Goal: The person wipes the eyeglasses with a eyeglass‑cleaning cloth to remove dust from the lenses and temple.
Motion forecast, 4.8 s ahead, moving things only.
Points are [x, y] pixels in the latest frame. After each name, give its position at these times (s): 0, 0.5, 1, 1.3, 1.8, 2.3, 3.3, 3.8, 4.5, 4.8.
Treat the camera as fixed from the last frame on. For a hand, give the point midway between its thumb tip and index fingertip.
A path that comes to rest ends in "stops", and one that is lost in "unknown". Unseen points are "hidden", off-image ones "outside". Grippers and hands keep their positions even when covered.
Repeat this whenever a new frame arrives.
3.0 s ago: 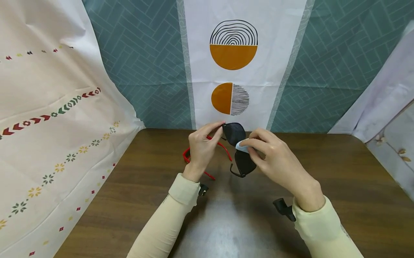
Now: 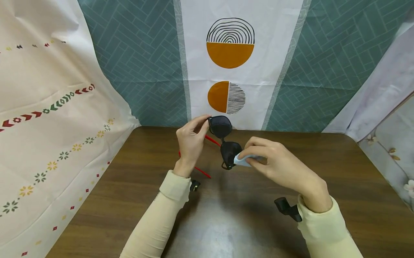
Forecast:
black sunglasses: [224, 140] [228, 143] [224, 141] [222, 140] [225, 140] [222, 140] [223, 126] [224, 123] [232, 122] [235, 129]
light blue cleaning cloth: [242, 160] [233, 146] [237, 156] [239, 164] [243, 144] [245, 153] [249, 146] [248, 142] [255, 132] [261, 132]
left hand: [209, 117] [213, 120] [209, 118] [206, 117] [209, 118] [207, 117] [199, 117] [199, 118] [208, 124] [214, 137]
right hand: [241, 162] [234, 149] [237, 161] [237, 168] [243, 150] [242, 154] [251, 145] [252, 137] [256, 131] [263, 129]

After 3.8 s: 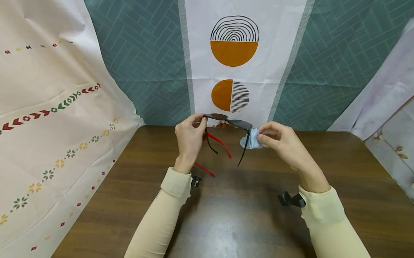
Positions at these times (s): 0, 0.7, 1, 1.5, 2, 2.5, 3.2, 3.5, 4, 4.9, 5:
black sunglasses: [228, 121] [236, 120] [239, 127] [243, 138] [240, 144] [237, 144] [236, 141] [235, 141] [234, 140] [230, 134] [229, 133]
light blue cleaning cloth: [252, 140] [260, 131] [266, 130] [269, 130] [261, 133] [260, 132] [260, 128] [261, 127] [260, 127] [267, 127] [268, 127]
left hand: [203, 116] [212, 122] [219, 135] [230, 137] [239, 149] [238, 148] [238, 143] [238, 143] [236, 140] [230, 135] [229, 134]
right hand: [256, 135] [260, 129] [267, 127] [268, 127] [259, 131] [257, 129] [258, 127] [259, 127] [260, 126] [266, 125] [267, 125]

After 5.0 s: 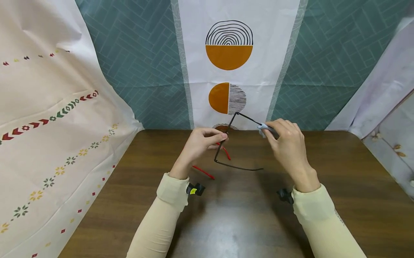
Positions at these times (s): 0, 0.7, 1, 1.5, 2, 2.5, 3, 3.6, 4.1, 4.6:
black sunglasses: [225, 136] [222, 133] [222, 132] [226, 136] [233, 141] [233, 143] [228, 141] [223, 140] [219, 138] [225, 142]
light blue cleaning cloth: [264, 130] [269, 129] [273, 131] [268, 122] [248, 121] [247, 122] [258, 125] [266, 130] [269, 131] [263, 124]
left hand: [225, 137] [222, 134] [221, 133] [227, 137] [233, 141] [233, 143] [228, 142] [223, 142] [219, 140] [226, 142]
right hand: [263, 128] [268, 128] [271, 129] [266, 120] [246, 122] [246, 123] [258, 126] [265, 129] [268, 130] [263, 122]

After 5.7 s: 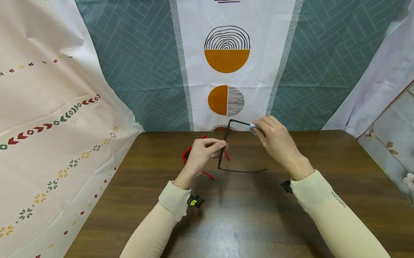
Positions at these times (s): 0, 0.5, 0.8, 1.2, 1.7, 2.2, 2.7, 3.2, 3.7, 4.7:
black sunglasses: [224, 143] [222, 142] [221, 142] [219, 141] [215, 138] [219, 136] [222, 136] [223, 137] [220, 137] [212, 135]
light blue cleaning cloth: [252, 128] [260, 129] [262, 130] [265, 131] [271, 131] [254, 146] [233, 161] [227, 162] [234, 162] [256, 157]
left hand: [224, 144] [222, 143] [221, 143] [219, 142] [215, 139] [219, 137] [222, 137] [223, 138] [220, 139] [212, 136]
right hand: [251, 128] [259, 129] [261, 130] [265, 130] [272, 130] [252, 146] [232, 162] [228, 163] [236, 161] [255, 156]

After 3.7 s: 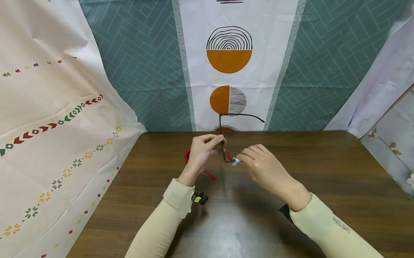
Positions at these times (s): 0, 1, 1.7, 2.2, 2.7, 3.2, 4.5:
light blue cleaning cloth: [236, 162] [258, 157] [263, 147] [235, 162] [230, 162] [245, 158] [261, 157]
left hand: [222, 139] [214, 136] [216, 137] [222, 137] [223, 139] [218, 137] [216, 138]
right hand: [238, 161] [257, 156] [261, 147] [233, 160] [228, 164] [244, 159] [260, 158]

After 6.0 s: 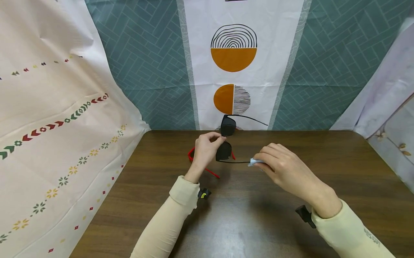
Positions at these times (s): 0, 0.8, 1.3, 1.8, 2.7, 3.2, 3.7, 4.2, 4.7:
black sunglasses: [226, 139] [223, 138] [227, 139] [229, 139] [229, 140] [233, 143] stops
light blue cleaning cloth: [254, 162] [266, 159] [262, 146] [255, 144] [257, 148] [254, 135] [238, 131] [243, 129] [243, 128]
left hand: [223, 139] [220, 138] [224, 139] [226, 139] [227, 140] [231, 143] [232, 143] stops
right hand: [253, 164] [261, 159] [262, 146] [256, 141] [256, 140] [253, 129] [237, 137] [242, 131] [243, 132]

